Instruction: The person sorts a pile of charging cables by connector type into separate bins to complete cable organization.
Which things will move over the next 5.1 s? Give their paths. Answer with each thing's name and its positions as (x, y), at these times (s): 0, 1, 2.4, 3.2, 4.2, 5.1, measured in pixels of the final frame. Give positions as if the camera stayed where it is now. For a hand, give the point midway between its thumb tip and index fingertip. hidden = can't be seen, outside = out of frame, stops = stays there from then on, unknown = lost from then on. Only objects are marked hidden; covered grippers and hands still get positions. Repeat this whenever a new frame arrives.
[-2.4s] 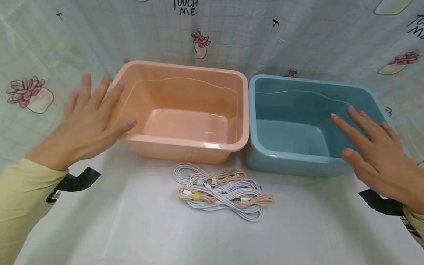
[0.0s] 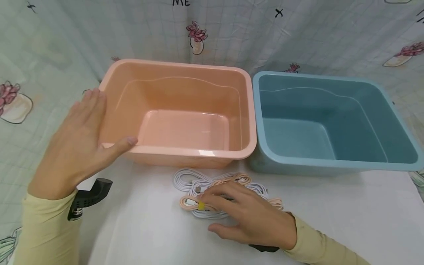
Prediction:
peach coiled cable with yellow tie: (200, 205) (201, 205) (200, 211) (200, 209) (200, 214) (206, 202)
right hand: (202, 216) (208, 212) (209, 216) (208, 212) (211, 219) (218, 207)

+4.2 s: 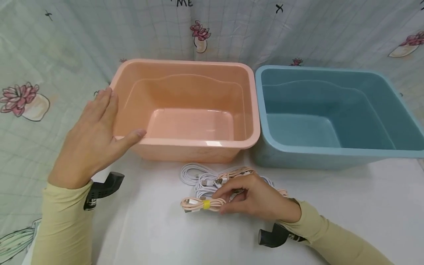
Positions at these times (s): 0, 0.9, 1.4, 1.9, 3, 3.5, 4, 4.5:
peach coiled cable with yellow tie: (205, 204) (211, 192) (214, 188) (218, 180) (226, 129) (223, 102) (215, 84) (207, 76)
right hand: (216, 208) (223, 197) (226, 193) (231, 186) (246, 136) (243, 108) (232, 89) (222, 80)

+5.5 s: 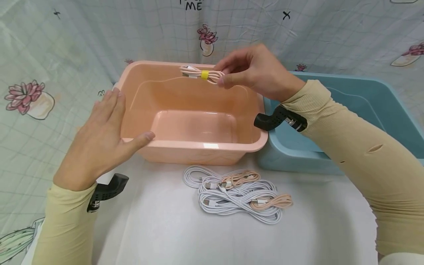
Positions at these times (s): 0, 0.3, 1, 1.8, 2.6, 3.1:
peach coiled cable with yellow tie: (204, 74) (203, 75) (204, 85) (206, 129) stops
right hand: (215, 78) (214, 78) (213, 86) (214, 86) (214, 85) (220, 87)

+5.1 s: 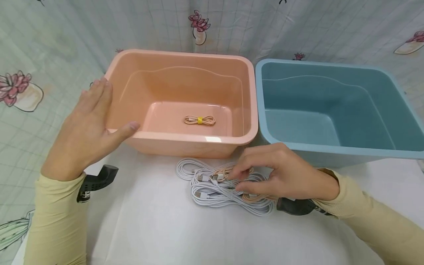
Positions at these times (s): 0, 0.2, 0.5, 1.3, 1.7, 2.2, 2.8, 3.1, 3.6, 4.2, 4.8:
right hand: (234, 190) (239, 196) (243, 199) (245, 201) (243, 200) (243, 204) (245, 205) (247, 205) (248, 204) (249, 206) (246, 205)

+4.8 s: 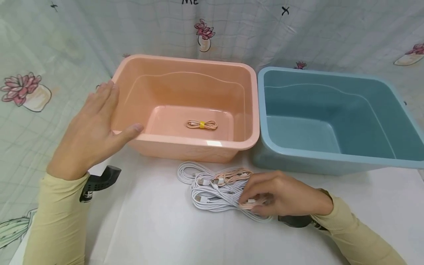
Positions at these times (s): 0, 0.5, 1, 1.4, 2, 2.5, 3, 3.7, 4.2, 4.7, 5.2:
peach coiled cable with white connectors: (257, 203) (253, 197) (254, 197) (253, 197) (247, 204) (242, 203) (238, 199) (243, 177) (246, 161) (239, 137) (234, 116)
right hand: (246, 209) (243, 199) (240, 195) (239, 195) (230, 203) (226, 203) (221, 200) (228, 176) (230, 157) (223, 131) (219, 107)

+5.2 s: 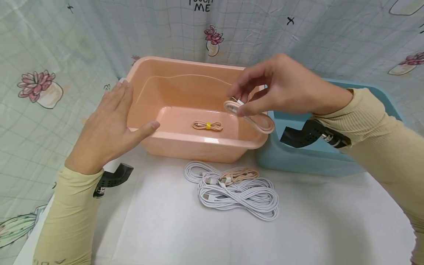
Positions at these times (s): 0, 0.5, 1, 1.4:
peach coiled cable with white connectors: (249, 116) (242, 105) (230, 105) (225, 104)
right hand: (234, 107) (226, 96) (214, 97) (211, 97)

